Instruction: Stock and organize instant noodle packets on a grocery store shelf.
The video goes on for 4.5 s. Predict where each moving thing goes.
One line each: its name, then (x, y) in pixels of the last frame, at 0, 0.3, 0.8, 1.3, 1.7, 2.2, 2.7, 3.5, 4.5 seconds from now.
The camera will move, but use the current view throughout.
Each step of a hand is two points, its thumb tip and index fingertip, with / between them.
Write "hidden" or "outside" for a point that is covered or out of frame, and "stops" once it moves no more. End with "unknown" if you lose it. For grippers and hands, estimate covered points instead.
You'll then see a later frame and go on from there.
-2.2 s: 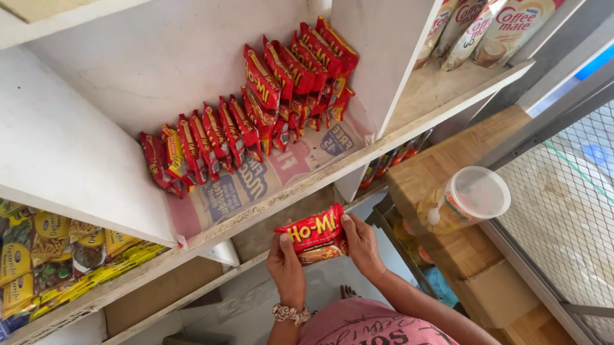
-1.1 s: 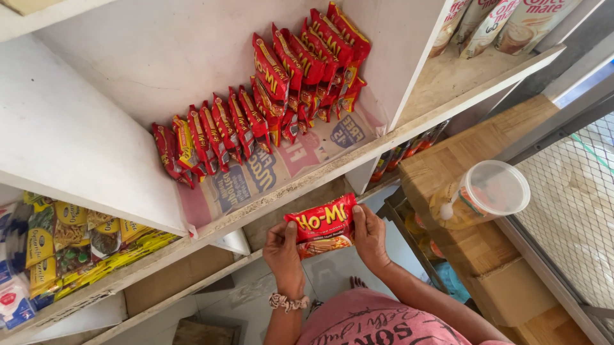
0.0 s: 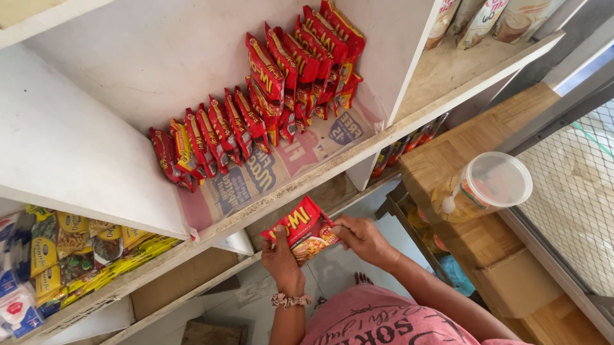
red Ho-Mi noodle packet: (301, 231) (306, 232) (301, 203) (250, 80) (247, 73) (248, 70) (247, 69) (247, 72) hidden
left hand: (280, 227)/(281, 227) (285, 225)/(286, 225) (265, 195)/(267, 189) (230, 59)/(233, 54) (227, 60)/(227, 56) (239, 72)/(231, 64) (241, 69)/(232, 64) (224, 71)/(221, 58) outside
right hand: (335, 230)/(336, 235) (332, 223)/(334, 225) (332, 201)/(324, 196) (269, 117)/(276, 121) (263, 105)/(270, 107) (266, 111)/(273, 108) (272, 136)/(275, 131) (361, 227)/(359, 224) (296, 266)/(295, 267)

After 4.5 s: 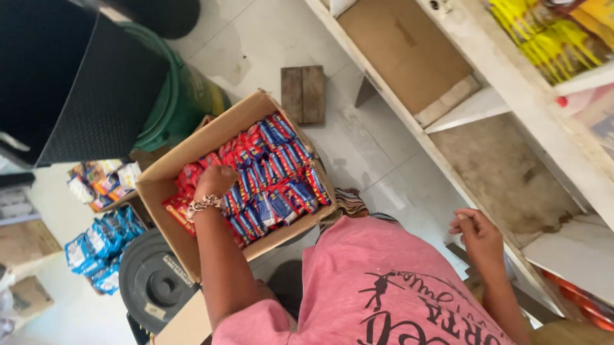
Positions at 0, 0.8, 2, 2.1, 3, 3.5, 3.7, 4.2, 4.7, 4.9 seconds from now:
red Ho-Mi noodle packet: hidden (188, 199) (556, 225) (568, 234) (577, 265) (560, 268) (548, 268) (545, 268) (560, 240) (557, 236)
left hand: (236, 173)/(232, 178) (202, 203)/(179, 206) (522, 182)/(542, 180) (544, 195)/(553, 199) (570, 216)/(563, 220) (577, 230)/(555, 227) (566, 234)/(542, 226) (562, 225)/(542, 231) (560, 202)/(553, 200) (556, 192)/(547, 193)
right hand: (462, 218)/(456, 214) (454, 213)/(448, 209) (606, 259)/(593, 240) outside/(605, 255) outside (603, 304)/(577, 296) (593, 303)/(571, 295) (591, 307)/(573, 298) (543, 289)/(527, 280) (541, 287)/(529, 280)

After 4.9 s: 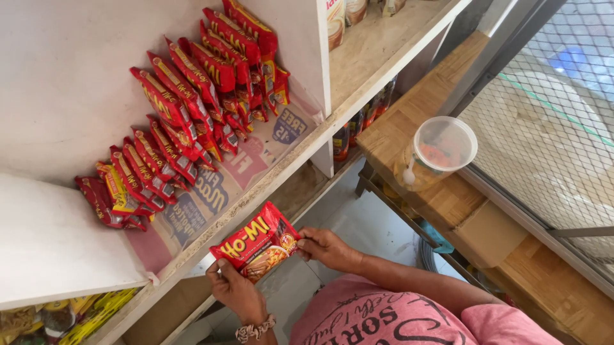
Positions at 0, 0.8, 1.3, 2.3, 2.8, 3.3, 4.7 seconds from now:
red Ho-Mi noodle packet: (257, 244) (226, 204) (133, 112) (141, 107) (139, 115) (141, 108) hidden
left hand: (220, 259)/(226, 257) (182, 195)/(182, 189) (115, 95)/(114, 90) (131, 105)/(118, 103) (103, 125)/(122, 109) (123, 115)/(136, 105) outside
right hand: (300, 243)/(299, 249) (258, 215)/(264, 211) (162, 150)/(174, 149) (225, 181)/(221, 163) (310, 213)/(308, 204) (344, 237)/(342, 232) (348, 246)/(350, 246)

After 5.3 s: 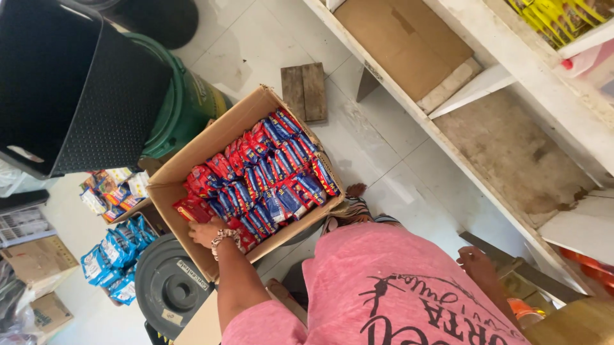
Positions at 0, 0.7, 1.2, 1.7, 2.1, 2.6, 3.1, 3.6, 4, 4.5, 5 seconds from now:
red Ho-Mi noodle packet: (194, 211) (242, 148) (517, 202) (542, 240) (543, 247) (541, 253) (540, 266) (545, 267) (548, 262) (580, 240) (593, 251)
left hand: (211, 218)/(190, 223) (224, 159)/(222, 155) (467, 184)/(480, 203) (531, 195)/(526, 203) (533, 197)/(522, 209) (522, 199)/(521, 207) (540, 215)/(523, 216) (541, 223)/(524, 232) (531, 211)/(529, 205) (562, 231)/(564, 216) (559, 203)/(557, 202)
right hand: (461, 251)/(459, 251) (488, 212)/(482, 209) (526, 214)/(540, 191) (566, 252)/(542, 239) (572, 263)/(541, 247) (574, 272)/(543, 260) (567, 276)/(544, 268) (568, 278)/(546, 264) (549, 277)/(540, 264) outside/(606, 273) (596, 292)/(585, 276)

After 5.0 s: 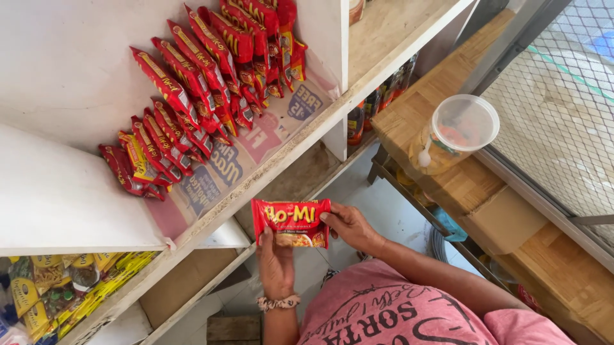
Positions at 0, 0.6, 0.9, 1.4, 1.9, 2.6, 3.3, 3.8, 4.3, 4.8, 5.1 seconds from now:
red Ho-Mi noodle packet: (291, 223) (252, 207) (165, 131) (153, 92) (144, 91) (148, 99) (144, 99) hidden hidden hidden hidden
left hand: (268, 231)/(270, 226) (214, 200)/(215, 195) (138, 123)/(140, 113) (137, 81)/(135, 79) (133, 82)/(129, 72) (133, 85)/(132, 71) (119, 84)/(128, 62) (141, 241)/(145, 228) outside outside outside
right hand: (323, 215)/(317, 215) (286, 220)/(295, 220) (198, 159)/(205, 156) (168, 121)/(180, 120) (170, 125)/(176, 119) (334, 218)/(330, 210) (392, 246)/(395, 244) (400, 243)/(401, 246) (362, 224)/(365, 224) (343, 235)/(344, 233) (338, 237)/(339, 235)

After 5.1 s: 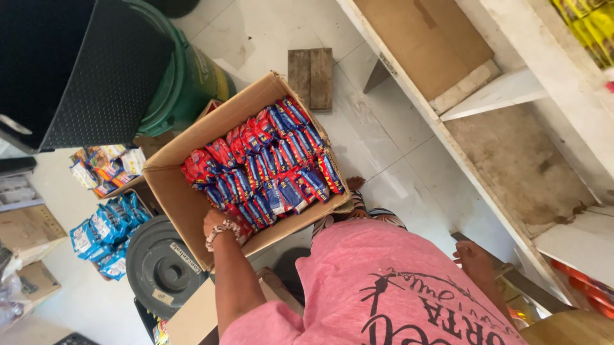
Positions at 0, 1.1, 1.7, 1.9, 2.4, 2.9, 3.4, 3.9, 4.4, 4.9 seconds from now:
red Ho-Mi noodle packet: (236, 219) (563, 266) outside (606, 316) (607, 322) (591, 314) (564, 301) (567, 298) (569, 306) (600, 307)
left hand: (220, 212)/(218, 215) (525, 209)/(518, 217) outside/(602, 288) (600, 278)/(588, 280) (588, 272)/(570, 263) (571, 246)/(550, 246) (521, 239)/(512, 242) (522, 230)/(515, 231) (548, 271)/(534, 269) (564, 249)/(560, 247)
right hand: (458, 246)/(456, 244) (526, 279)/(571, 263) outside outside/(571, 312) outside/(593, 317) (598, 328)/(575, 320) (588, 320)/(560, 307) (588, 321)/(560, 309) (589, 316)/(571, 295) (575, 311)/(568, 294)

